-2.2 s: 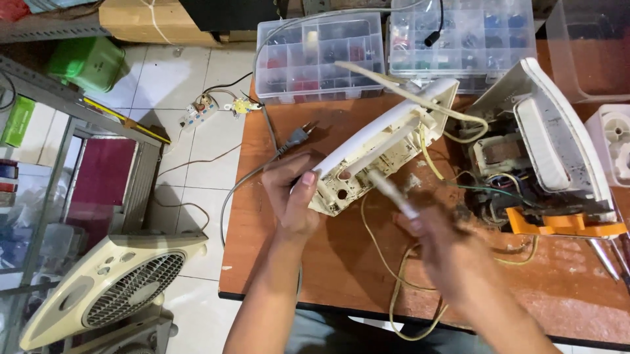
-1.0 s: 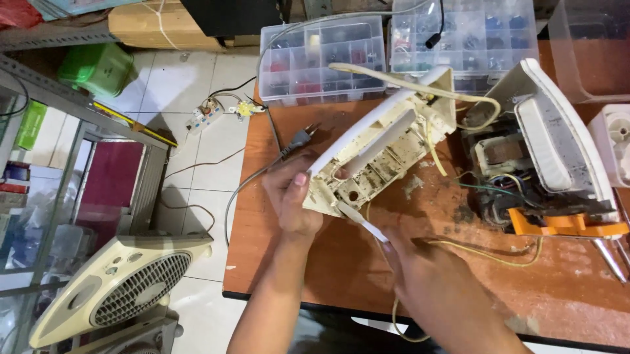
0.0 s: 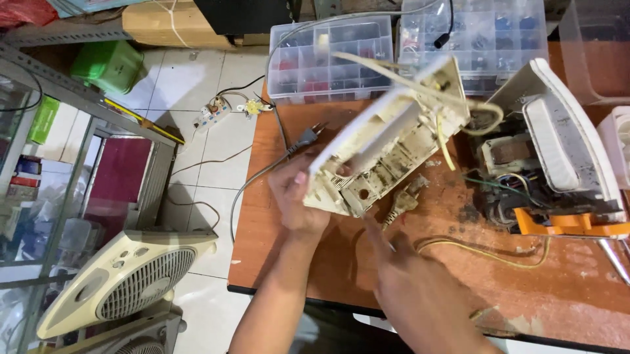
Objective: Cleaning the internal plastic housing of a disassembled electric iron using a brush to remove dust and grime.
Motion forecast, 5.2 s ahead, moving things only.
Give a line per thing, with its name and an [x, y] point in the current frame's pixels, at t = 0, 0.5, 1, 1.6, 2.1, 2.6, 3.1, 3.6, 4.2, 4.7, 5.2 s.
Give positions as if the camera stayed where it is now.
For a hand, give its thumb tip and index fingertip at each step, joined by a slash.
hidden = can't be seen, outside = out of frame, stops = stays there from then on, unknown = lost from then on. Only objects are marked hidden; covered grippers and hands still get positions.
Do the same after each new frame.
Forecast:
cream plastic housing half: [386, 144] [384, 144] [388, 148] [395, 153] [392, 157] [393, 155] [378, 155] [376, 151] [390, 146] [391, 149] [397, 150]
white toothbrush: [360, 211] [391, 189] [398, 196] [411, 188] [407, 176] [429, 157] [399, 187] [394, 196] [391, 204] [383, 154] [378, 174]
left hand: [307, 174]/[336, 176] [301, 176]/[340, 170] [308, 178]/[343, 170] [319, 181]/[345, 181] [322, 176]/[320, 197] [335, 173]/[331, 195] [312, 160]/[313, 149] [297, 141]/[315, 139] [302, 151]/[329, 144] [314, 164]/[312, 150] [322, 151]/[328, 158]
right hand: [390, 275]/[368, 221] [428, 273]/[401, 238] [415, 249]/[392, 207] [433, 235]/[418, 194] [428, 214]/[422, 174] [432, 226]/[421, 186] [428, 214]/[416, 186] [418, 211]/[408, 195] [414, 223]/[400, 211] [406, 193]/[399, 154] [410, 230]/[398, 177]

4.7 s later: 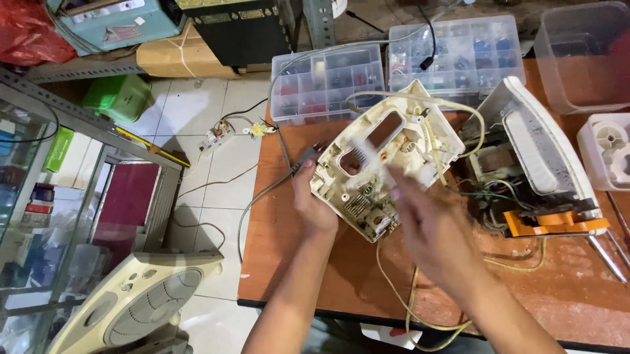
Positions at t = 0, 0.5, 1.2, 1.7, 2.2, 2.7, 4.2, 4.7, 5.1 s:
white toothbrush: [377, 165] [372, 182] [364, 196] [411, 160] [399, 157] [392, 154] [368, 180] [355, 203] [346, 180]
left hand: [315, 177]/[313, 165] [322, 166]/[328, 173] [326, 171]/[334, 182] [321, 172]/[345, 159] [324, 171]/[328, 189] [324, 168]/[333, 185] [323, 175]/[330, 170] [325, 177]/[302, 167] [297, 161]/[311, 154]
right hand: [400, 200]/[391, 165] [404, 233]/[390, 185] [413, 247]/[384, 202] [431, 210]/[423, 179] [426, 205]/[418, 167] [442, 180]/[419, 145] [386, 231]/[379, 198] [389, 233]/[374, 207] [375, 202]/[358, 189]

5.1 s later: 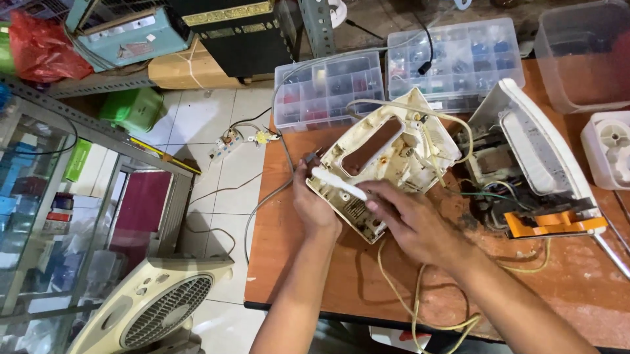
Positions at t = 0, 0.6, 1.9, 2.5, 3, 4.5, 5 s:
cream plastic housing half: [384, 162] [381, 159] [380, 160] [380, 163] [380, 166] [372, 156] [372, 157]
white toothbrush: [343, 185] [343, 202] [371, 187] [366, 190] [405, 188] [375, 209] [363, 228]
left hand: [298, 167]/[311, 160] [330, 167]/[315, 157] [298, 165]/[309, 160] [310, 167]/[306, 156] [297, 173]/[310, 167] [317, 177]/[315, 167] [316, 178]/[314, 169]
right hand: [372, 205]/[355, 193] [367, 232]/[357, 220] [416, 212]/[388, 187] [397, 217]/[383, 200] [421, 211]/[413, 202] [376, 205]/[373, 210] [368, 224]/[364, 226]

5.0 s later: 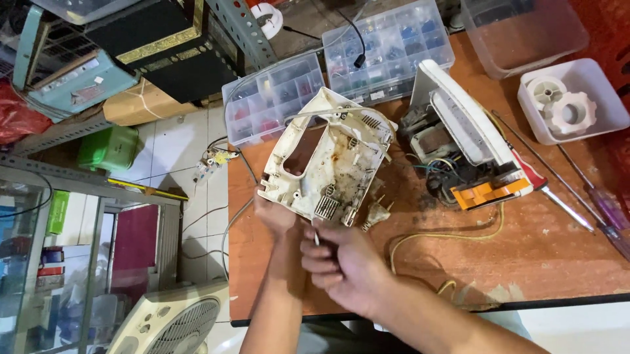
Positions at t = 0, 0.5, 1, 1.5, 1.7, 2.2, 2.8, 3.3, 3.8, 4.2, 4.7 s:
cream plastic housing half: [329, 157] [328, 157] [329, 160] [322, 167] [318, 170] [318, 192] [324, 195] [336, 197] [338, 196] [343, 194] [357, 192]
white toothbrush: [316, 232] [320, 229] [324, 221] [332, 177] [335, 176] [324, 197] [323, 186] [343, 200] [364, 188] [350, 181] [361, 179]
left hand: [279, 188]/[275, 180] [275, 188]/[272, 177] [265, 189]/[271, 176] [259, 183]/[268, 167] [259, 178]/[272, 167] [268, 172]/[279, 174] [277, 108]/[285, 111] [287, 118]/[301, 118] [291, 119]/[305, 120] [293, 120]/[308, 115] [308, 136]/[319, 115]
right hand: [321, 227]/[315, 230] [323, 219]/[319, 229] [340, 229]/[335, 239] [368, 179]/[362, 178] [370, 183]/[360, 178] [352, 197]/[348, 200] [383, 193]/[337, 183] [413, 216]/[352, 202] [420, 192]/[397, 197] [406, 194]/[401, 192] [428, 183]/[425, 186]

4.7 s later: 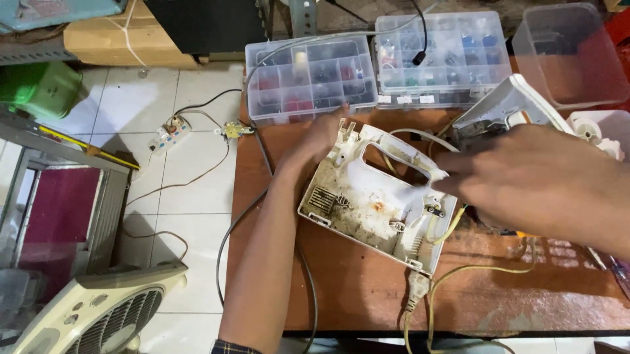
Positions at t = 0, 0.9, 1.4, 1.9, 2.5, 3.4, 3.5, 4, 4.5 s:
white toothbrush: [423, 187] [410, 178] [404, 165] [399, 161] [398, 147] [420, 196] [407, 188] [394, 185] [410, 191]
left hand: [336, 126]/[349, 105] [322, 140]/[345, 108] [326, 123]/[347, 108] [326, 141]/[335, 129] [322, 137]/[343, 110] [332, 111]/[343, 107] stops
right hand: [512, 205]/[509, 208] [479, 153]/[432, 167] [457, 145]/[417, 157] [442, 147]/[419, 155] [442, 154]/[412, 149] [485, 233]/[442, 195] [477, 227]/[433, 191] [466, 228]/[420, 190] [459, 223]/[431, 191]

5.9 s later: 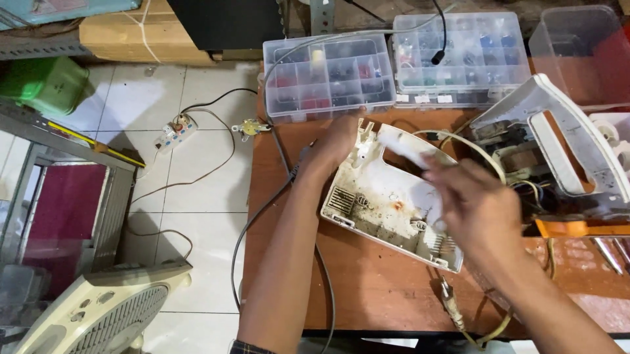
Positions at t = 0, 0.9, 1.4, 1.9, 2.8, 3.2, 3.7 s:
white toothbrush: [409, 152] [422, 150] [415, 164] [404, 152] [406, 163] [399, 180] [409, 165]
left hand: [347, 116]/[364, 104] [347, 117]/[366, 102] [345, 119]/[367, 102] [355, 109]/[365, 106] [357, 107]/[365, 101] [355, 108]/[365, 103] [352, 112]/[363, 106]
right hand: [438, 180]/[427, 157] [448, 181]/[441, 161] [445, 195]/[433, 169] [434, 183]/[425, 162] [444, 192]/[430, 171] [440, 198]/[427, 181] [451, 195]/[423, 180]

